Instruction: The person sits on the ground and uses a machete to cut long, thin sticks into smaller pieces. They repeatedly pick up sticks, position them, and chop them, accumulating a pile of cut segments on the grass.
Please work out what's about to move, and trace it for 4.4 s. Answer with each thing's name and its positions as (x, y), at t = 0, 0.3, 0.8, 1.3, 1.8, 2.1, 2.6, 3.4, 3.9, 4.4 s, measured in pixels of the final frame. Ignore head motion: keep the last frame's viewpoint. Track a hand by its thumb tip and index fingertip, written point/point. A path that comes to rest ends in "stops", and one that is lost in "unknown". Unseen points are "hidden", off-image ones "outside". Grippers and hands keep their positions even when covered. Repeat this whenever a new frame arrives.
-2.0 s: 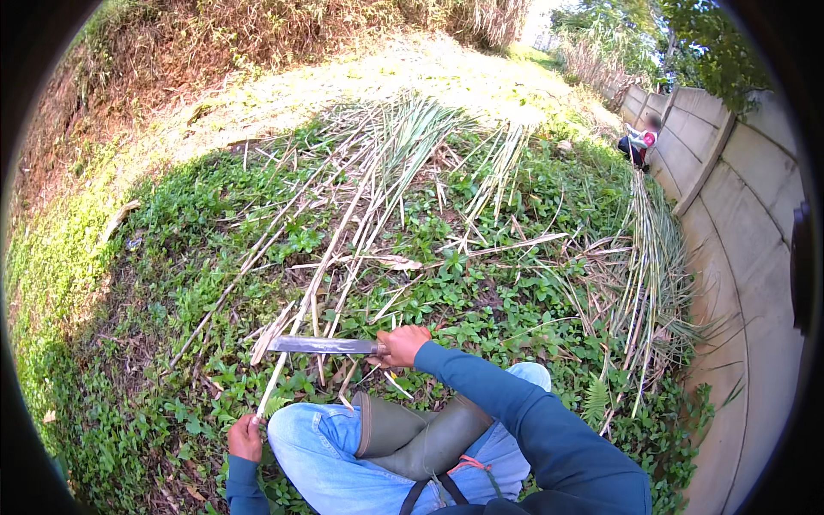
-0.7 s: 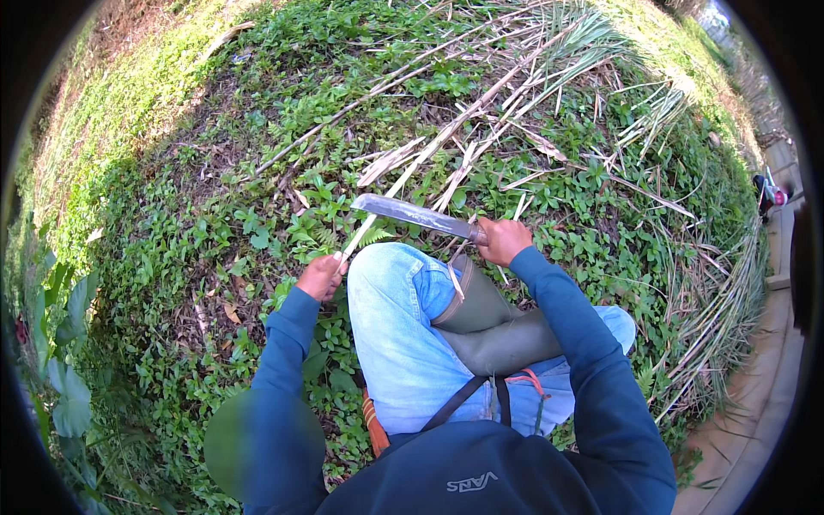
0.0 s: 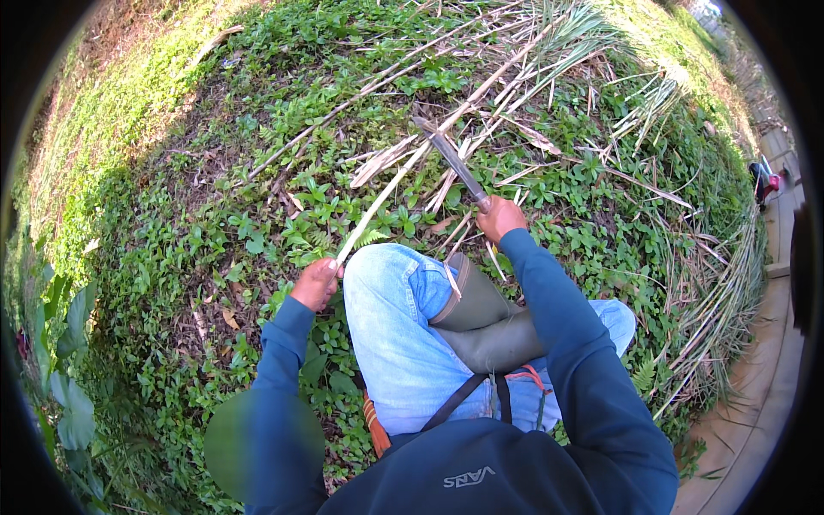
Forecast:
machete with wooden handle: (458, 167) (474, 158) (421, 216) (459, 172) (431, 211) (434, 184) (440, 193) (482, 149) (422, 225) (485, 165)
left hand: (334, 260)/(339, 275) (332, 274)/(335, 285) (326, 275)/(328, 283) (323, 275)/(324, 272) (303, 305)/(298, 303) (294, 317)/(288, 316) (304, 300)/(303, 311) (303, 305)/(304, 320) (300, 313)/(303, 330) (310, 317)/(312, 332)
right hand: (482, 218)/(489, 210) (489, 208)/(497, 204) (480, 234)/(484, 223) (478, 225)/(486, 220) (489, 230)/(493, 221) (481, 219)/(485, 211) (481, 230)/(487, 221) (496, 202)/(500, 196) (479, 237)/(482, 227) (487, 220)/(496, 212)

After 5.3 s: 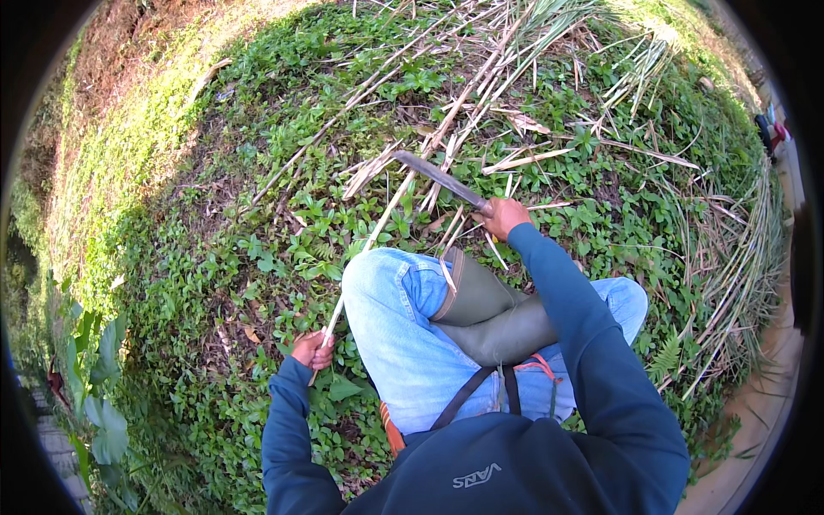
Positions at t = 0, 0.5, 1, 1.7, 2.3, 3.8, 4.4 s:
machete with wooden handle: (448, 183) (445, 195) (475, 170) (488, 187) (479, 164) hidden (510, 165)
long thin cane stalk: (417, 167) (414, 172) (420, 169) (421, 160) (436, 139) (426, 175) (418, 167)
left hand: (324, 330)/(328, 344) (325, 332)/(327, 346) (326, 329)/(330, 346) (320, 319)/(320, 323) (328, 315)/(326, 322) (342, 314)/(338, 322) (321, 326)/(323, 337)
right hand: (481, 218)/(493, 210) (484, 225)/(490, 218) (490, 212)/(498, 214) (490, 227)/(492, 233) (476, 207)/(483, 213) unknown

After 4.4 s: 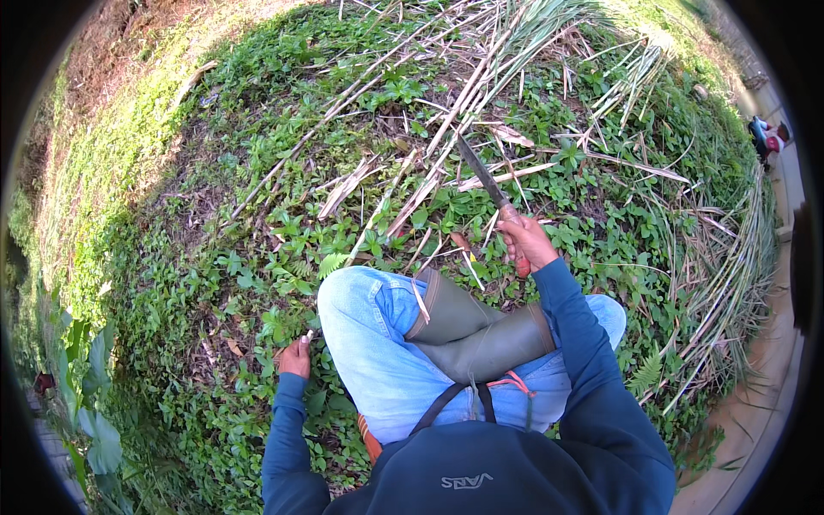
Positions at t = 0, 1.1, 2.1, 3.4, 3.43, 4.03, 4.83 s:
machete with wooden handle: (489, 184) (500, 236) (487, 247) stops
long thin cane stalk: (438, 167) (471, 87) (496, 150) (503, 163) (504, 163) (512, 160) (491, 152)
dry leaf sheath strip: hidden hidden hidden (578, 193) (572, 196) (540, 206) (540, 206)
left hand: (302, 339)/(304, 348) (426, 140)/(416, 137) (448, 242)/(454, 244) (456, 281)/(456, 280) (458, 281)/(458, 279) (462, 280)/(467, 275) (435, 258)/(440, 255)
right hand: (498, 225)/(505, 229) (501, 280)/(505, 286) (499, 268)/(505, 254) (565, 215)/(557, 217) (562, 214)/(553, 214) (470, 266)/(471, 273) (487, 234)/(490, 235)

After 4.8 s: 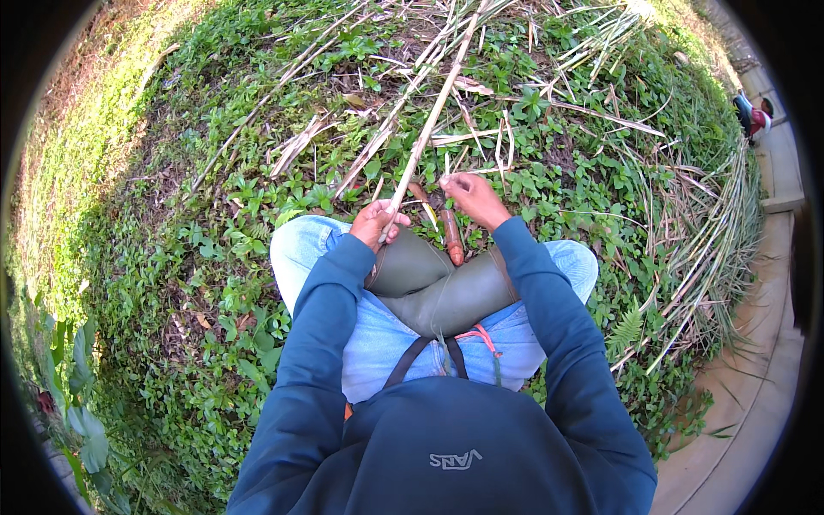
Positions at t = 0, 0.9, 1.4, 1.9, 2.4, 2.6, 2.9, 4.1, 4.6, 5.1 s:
machete with wooden handle: (445, 200) (445, 200) (445, 200) (445, 200) (445, 200) (446, 182) (450, 166) (434, 167) (433, 188) (420, 173)
long thin cane stalk: (443, 97) (449, 98) (448, 89) (443, 94) (436, 89) (427, 79) (421, 84) (431, 93) (425, 94) (421, 91)
left hand: (391, 209)/(397, 205) (410, 214)/(409, 213) (406, 206)/(411, 212) (399, 202)/(403, 209) (386, 186)/(399, 196) (382, 179)/(394, 187) (383, 183)/(392, 187) (389, 197)/(386, 190) (390, 193)/(388, 195) (383, 196)/(371, 194)
right hand: (443, 181)/(449, 183) (420, 198)/(424, 212) (454, 121)/(457, 127) (470, 93)/(469, 98) (460, 219)/(473, 213) (446, 236)/(460, 227) (455, 209)/(467, 208) (474, 214)/(481, 196) (479, 236)/(490, 221) (480, 194)/(487, 184)

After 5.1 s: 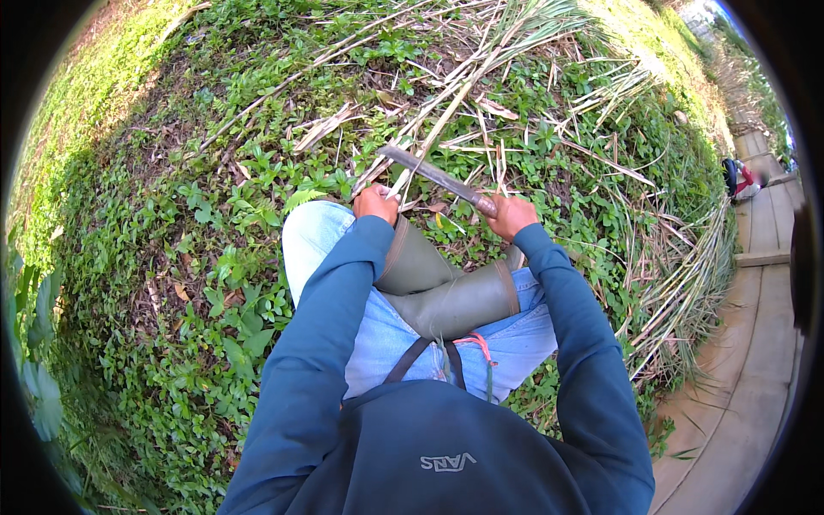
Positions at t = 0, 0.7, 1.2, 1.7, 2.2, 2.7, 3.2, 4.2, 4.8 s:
machete with wooden handle: (442, 180) (484, 157) (457, 171) (449, 178) (489, 185) (470, 180) (440, 168) (451, 168) (390, 152)
long thin cane stalk: (453, 106) (452, 108) (454, 109) (445, 109) (435, 140) (460, 116) (453, 95) (451, 100) (399, 93)
left hand: (397, 196)/(385, 192) (395, 191)/(385, 191) (396, 192)/(394, 193) (393, 193)/(383, 191) (432, 215)/(427, 194) (393, 198)/(382, 192) (380, 175)/(376, 175) (384, 185)/(393, 185) (307, 202)/(316, 207)
right hand: (490, 210)/(497, 203) (495, 212)/(501, 206) (491, 216)/(497, 208) (497, 213)/(504, 207) (487, 228)/(493, 235) (479, 232)/(484, 228) (475, 223)/(482, 212) (485, 216)/(492, 208) (462, 178)/(465, 171)

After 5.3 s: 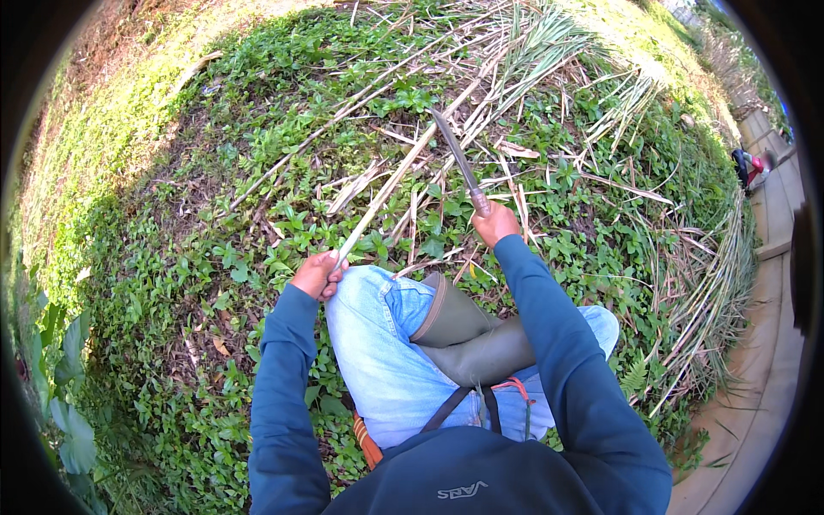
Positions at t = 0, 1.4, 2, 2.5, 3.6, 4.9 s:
machete with wooden handle: (461, 161) (450, 178) (425, 194) (441, 180) (465, 195) (727, 283)
long thin cane stalk: (415, 153) (413, 159) (411, 158) (411, 157) (360, 184) (396, 122)
left hand: (333, 253)/(342, 267) (331, 255)/(337, 273) (320, 255)/(327, 274) (318, 253)/(323, 274) (269, 302)/(275, 315) (269, 225)/(258, 225)
right hand: (476, 222)/(482, 219) (462, 236)/(468, 231) (461, 241)/(465, 236) (461, 237)/(465, 233) (482, 242)/(489, 242) (697, 345)/(694, 338)

